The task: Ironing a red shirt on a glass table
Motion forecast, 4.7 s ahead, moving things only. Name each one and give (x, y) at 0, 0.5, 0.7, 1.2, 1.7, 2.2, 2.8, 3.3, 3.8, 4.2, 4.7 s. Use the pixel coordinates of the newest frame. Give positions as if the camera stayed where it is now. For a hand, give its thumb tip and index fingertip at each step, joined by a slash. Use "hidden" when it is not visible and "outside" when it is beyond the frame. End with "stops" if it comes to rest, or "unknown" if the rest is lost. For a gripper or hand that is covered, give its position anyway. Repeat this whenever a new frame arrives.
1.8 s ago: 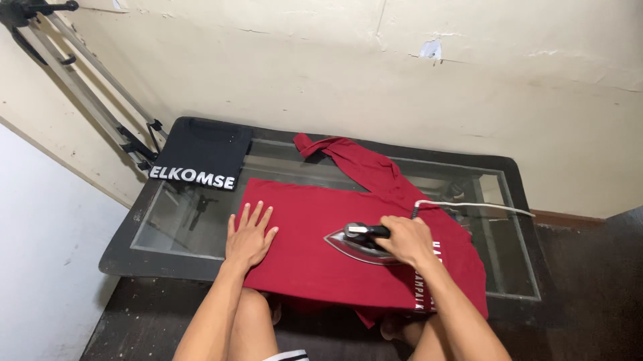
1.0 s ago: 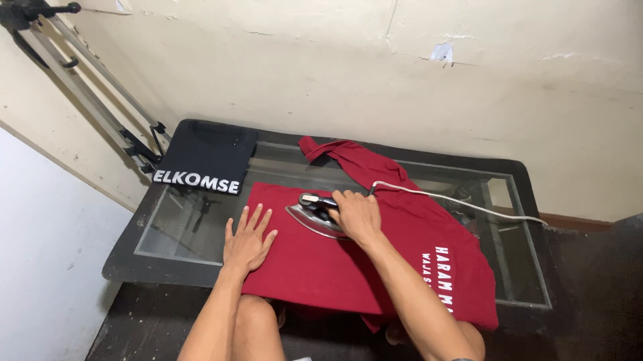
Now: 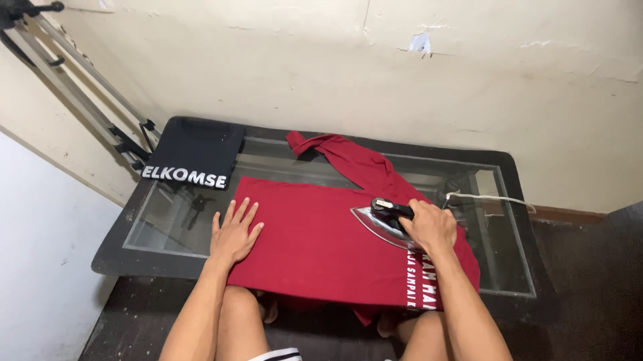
black and silver clothes iron: (390, 221) (378, 219) (350, 213) (276, 194) (288, 193) (351, 208) (388, 217) (351, 216) (320, 212) (358, 229) (391, 235)
left hand: (262, 224)/(256, 206) (270, 224)/(260, 205) (269, 223)/(259, 204) (260, 218)/(250, 201) (261, 217)/(250, 200) (262, 218)/(251, 201) (262, 219)/(250, 202) (265, 218)/(255, 199) (276, 225)/(268, 205) stops
right hand: (402, 218)/(412, 213) (390, 216)/(399, 211) (360, 210)/(366, 203) (281, 191)/(284, 178) (294, 190)/(297, 176) (358, 205)/(360, 190) (402, 214)/(403, 200) (360, 212)/(362, 199) (331, 210)/(333, 198) (372, 227)/(374, 215) (404, 231)/(420, 227)

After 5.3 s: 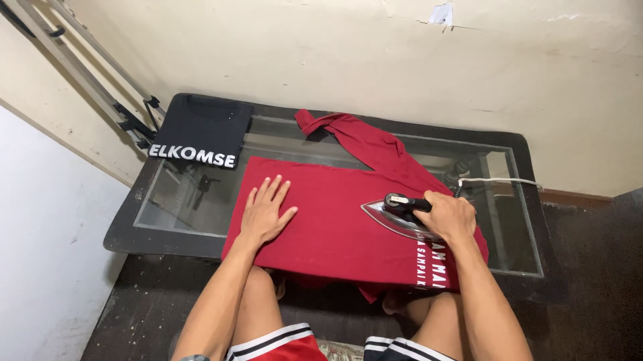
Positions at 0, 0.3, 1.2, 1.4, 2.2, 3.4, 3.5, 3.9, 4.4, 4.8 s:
black and silver clothes iron: (402, 216) (402, 213) (422, 218) (413, 221) (394, 228) (418, 230) (418, 230) (405, 227) (399, 223) (400, 222)
right hand: (415, 211)/(432, 209) (415, 208)/(431, 207) (440, 216)/(452, 213) (430, 216)/(441, 213) (413, 225)/(419, 220) (435, 224)/(450, 223) (434, 224)/(449, 223) (419, 221)/(433, 219) (416, 214)/(425, 214) (418, 216)/(426, 213)

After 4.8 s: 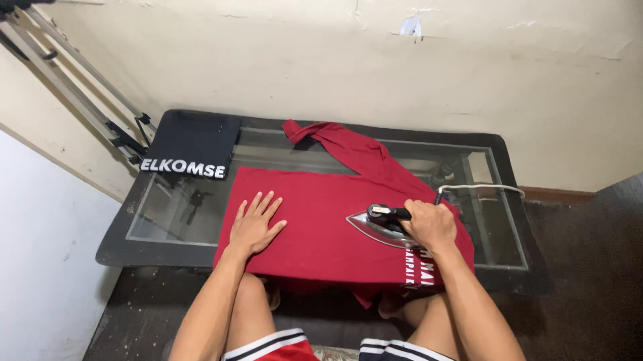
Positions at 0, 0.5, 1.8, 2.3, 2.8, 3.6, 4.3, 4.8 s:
black and silver clothes iron: (387, 225) (407, 227) (391, 224) (369, 218) (378, 215) (407, 209) (373, 206) (309, 203)
left hand: (285, 222)/(281, 201) (285, 223)/(281, 202) (283, 223)/(279, 202) (283, 222)/(279, 202) (283, 222)/(279, 202) (281, 223)/(278, 202) (279, 215)/(272, 196) (266, 209)/(265, 193)
right hand: (404, 218)/(411, 215) (425, 220)/(435, 217) (406, 217)/(414, 213) (383, 210)/(391, 207) (393, 207)/(401, 203) (426, 207)/(432, 198) (384, 202)/(393, 197) (318, 197)/(325, 189)

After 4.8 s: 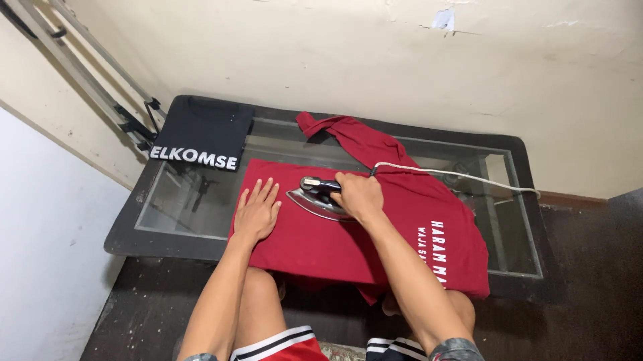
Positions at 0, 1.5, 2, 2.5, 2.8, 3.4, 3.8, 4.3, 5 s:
black and silver clothes iron: (323, 199) (317, 209) (399, 221) (394, 219) (341, 217) (324, 220) (384, 229) (399, 231) (355, 218)
right hand: (333, 194)/(341, 185) (328, 205)/(336, 198) (417, 216)/(424, 211) (407, 215)/(419, 212) (346, 213)/(357, 205) (334, 215)/(340, 206) (402, 225)/(406, 217) (412, 226)/(424, 222) (359, 213)/(372, 208)

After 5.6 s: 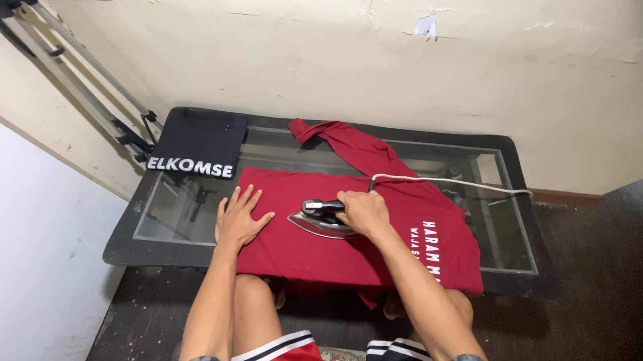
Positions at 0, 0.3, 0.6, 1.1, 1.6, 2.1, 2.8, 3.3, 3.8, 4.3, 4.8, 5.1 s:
black and silver clothes iron: (328, 219) (353, 222) (395, 230) (367, 224) (313, 220) (393, 229) (374, 226) (298, 222) (286, 226) (348, 237) (323, 234) (290, 229)
left hand: (273, 212)/(261, 193) (274, 213)/(262, 193) (274, 214)/(263, 194) (270, 212)/(263, 193) (266, 210)/(262, 193) (267, 210)/(263, 193) (267, 211)/(263, 193) (242, 219)/(236, 196) stops
right hand: (338, 214)/(344, 206) (369, 220)/(374, 212) (415, 228)/(422, 220) (381, 218)/(391, 214) (324, 214)/(332, 208) (411, 225)/(415, 219) (387, 221)/(396, 215) (306, 217)/(314, 209) (298, 222)/(304, 213) (363, 231)/(370, 225) (337, 227)/(344, 222) (301, 222)/(308, 215)

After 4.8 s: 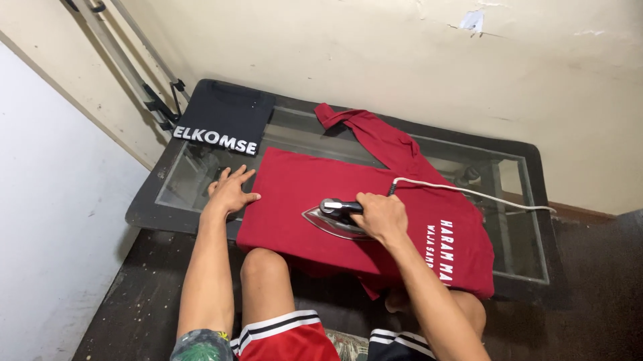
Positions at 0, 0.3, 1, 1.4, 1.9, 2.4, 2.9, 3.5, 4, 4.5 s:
black and silver clothes iron: (341, 218) (309, 210) (289, 212) (310, 217) (390, 223) (402, 215) (329, 184) (320, 172) (390, 190) (426, 205)
left hand: (258, 197)/(253, 173) (257, 197)/(252, 173) (255, 194)/(248, 169) (257, 194)/(248, 169) (256, 193)/(250, 169) (304, 188)/(302, 168) (291, 184)/(286, 168) stops
right hand: (355, 212)/(363, 208) (320, 203)/(327, 198) (299, 204)/(307, 197) (326, 214)/(328, 202) (410, 223)/(416, 213) (416, 212)/(425, 208) (336, 181)/(339, 169) (327, 167)/(329, 152) (402, 186)/(403, 169) (441, 202)/(447, 193)

